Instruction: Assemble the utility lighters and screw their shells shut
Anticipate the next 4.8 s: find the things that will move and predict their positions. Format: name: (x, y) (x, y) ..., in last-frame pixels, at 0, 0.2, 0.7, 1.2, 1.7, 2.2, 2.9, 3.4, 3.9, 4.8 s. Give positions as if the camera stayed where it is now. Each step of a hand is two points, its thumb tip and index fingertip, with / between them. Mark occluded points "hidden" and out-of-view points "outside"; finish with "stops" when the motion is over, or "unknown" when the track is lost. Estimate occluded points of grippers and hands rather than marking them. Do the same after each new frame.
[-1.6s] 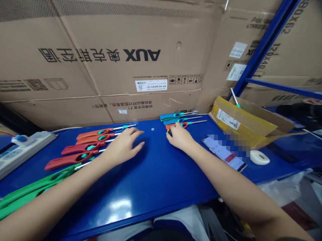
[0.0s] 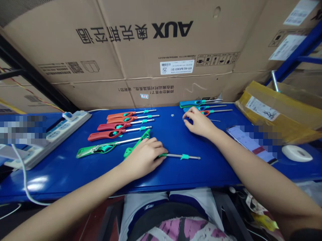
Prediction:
green lighter shell half: (137, 145) (150, 142) (152, 145) (107, 141) (98, 148) stops
green lighter shell half: (148, 156) (162, 154) (159, 152) (162, 149) (166, 147) (162, 144) (168, 132) (169, 123) (171, 128) (180, 160)
green lighter shell half: (148, 158) (162, 156) (159, 154) (162, 151) (166, 149) (162, 149) (166, 145) (170, 141) stops
metal lighter nozzle with wires: (183, 157) (196, 155) (191, 148) (195, 144) (196, 143) (195, 142) (194, 142) hidden hidden hidden
teal lighter trigger: hidden hidden (165, 152) (170, 149) (174, 147) (169, 149) (172, 144) (175, 137) hidden hidden
left hand: (166, 156)/(168, 155) (178, 156)/(180, 148) (149, 151)/(149, 145) (103, 143)/(108, 139) (91, 155)/(103, 142) (105, 151)/(105, 141) (164, 140)/(164, 141) (168, 130)/(170, 127) (164, 129)/(165, 135) (169, 144)/(168, 140)
right hand: (185, 122)/(183, 121) (176, 134)/(175, 136) (174, 156)/(179, 151) (179, 152)/(184, 148) (187, 147)/(181, 143) (177, 143)/(179, 143) (176, 129)/(178, 128) (173, 133)/(174, 134) (175, 133)/(174, 135) (175, 136)/(170, 132)

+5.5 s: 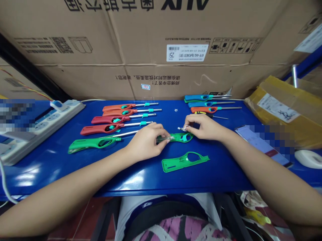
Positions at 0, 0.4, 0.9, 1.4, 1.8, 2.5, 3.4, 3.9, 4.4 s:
green lighter shell half: (185, 161) (185, 161) (185, 161) (185, 161) (185, 161) (178, 154) (176, 157) (176, 154) (174, 151)
green lighter shell half: (174, 138) (172, 138) (171, 132) (171, 131) (173, 131) stops
metal lighter nozzle with wires: (201, 131) (201, 131) (203, 133) hidden hidden hidden (200, 138) (202, 137) (206, 139)
clear lighter fuel tank: (164, 139) (169, 149) (170, 150) (170, 150) (171, 150) (170, 143) (165, 139) stops
left hand: (169, 140)/(171, 140) (175, 148)/(175, 143) (166, 136)/(170, 128) (167, 135)/(170, 128) (175, 147)/(174, 136) (167, 142)/(169, 139) (164, 141)/(165, 137) (171, 159)/(169, 152) (170, 156)/(168, 150)
right hand: (184, 129)/(187, 132) (185, 133)/(184, 134) (188, 141)/(184, 139) (180, 135)/(183, 132) (183, 136)/(184, 135) (185, 134)/(186, 134) (189, 141)/(185, 141) (183, 141)/(184, 142) (202, 141)/(201, 139)

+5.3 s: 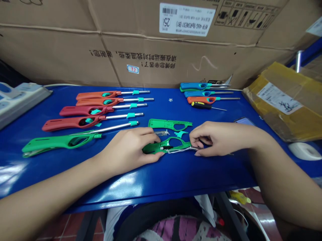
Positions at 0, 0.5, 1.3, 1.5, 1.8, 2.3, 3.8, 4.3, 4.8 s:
metal lighter nozzle with wires: (209, 150) (207, 146) (204, 147) (204, 147) (204, 147) (204, 147) (201, 143) stops
teal lighter trigger: (180, 134) (180, 134) (183, 134) (181, 134) (180, 136) (181, 134) (177, 137) (175, 142) (171, 143)
left hand: (162, 152)/(159, 145) (160, 150)/(165, 145) (160, 150)/(162, 149) (159, 150)/(162, 149) (160, 150)/(163, 149) (160, 150)/(163, 149) (159, 146)/(163, 144) (161, 144)/(164, 141) (162, 144)/(165, 141)
right hand: (196, 154)/(202, 151) (191, 155)/(193, 149) (188, 137)/(187, 133) (187, 135)/(185, 135) (186, 132)/(185, 132) (188, 136)/(182, 133) (187, 141)/(188, 143) (185, 147)/(187, 148) (182, 144)/(184, 148)

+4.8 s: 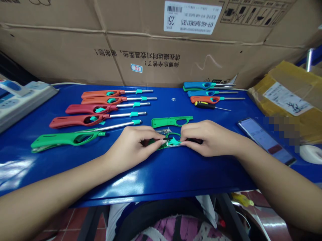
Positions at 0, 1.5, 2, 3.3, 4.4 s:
left hand: (164, 143)/(167, 140) (164, 143)/(169, 138) (165, 148)/(169, 139) stops
right hand: (185, 144)/(186, 147) (182, 139)/(185, 143) (183, 140)/(185, 144) (185, 144)/(188, 149) (181, 144)/(181, 143)

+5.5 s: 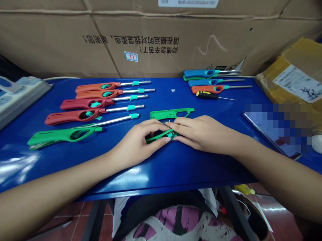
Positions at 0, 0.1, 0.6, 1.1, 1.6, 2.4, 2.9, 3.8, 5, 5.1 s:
left hand: (171, 140)/(174, 134) (171, 140)/(174, 134) (169, 138)/(172, 131) (163, 138)/(170, 124) (163, 137)/(167, 132) (166, 137)/(167, 130) (166, 135)/(167, 123) (164, 133)/(168, 125) (162, 131)/(167, 129) (163, 131)/(167, 129)
right hand: (175, 138)/(168, 127) (175, 137)/(168, 126) (175, 135)/(166, 124) (171, 134)/(168, 133) (172, 133)/(171, 133) (173, 132)/(172, 136) (178, 127)/(177, 127) (188, 139)/(191, 133) (188, 134)/(186, 138) (188, 133)/(186, 137)

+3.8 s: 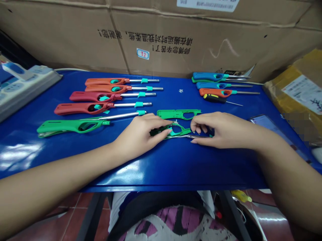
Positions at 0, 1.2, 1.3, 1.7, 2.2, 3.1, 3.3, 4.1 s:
metal lighter nozzle with wires: (207, 137) (208, 133) (208, 132) (208, 131) stops
left hand: (171, 132)/(175, 125) (169, 130)/(174, 128) (169, 130)/(174, 128) (170, 131)/(174, 129) (170, 131)/(174, 130) stops
right hand: (193, 139)/(197, 134) (195, 135)/(193, 138) (195, 134)/(192, 138) (195, 133)/(193, 135) (189, 135)/(190, 136) (187, 133)/(192, 137) (189, 132)/(194, 138) (191, 131)/(196, 138)

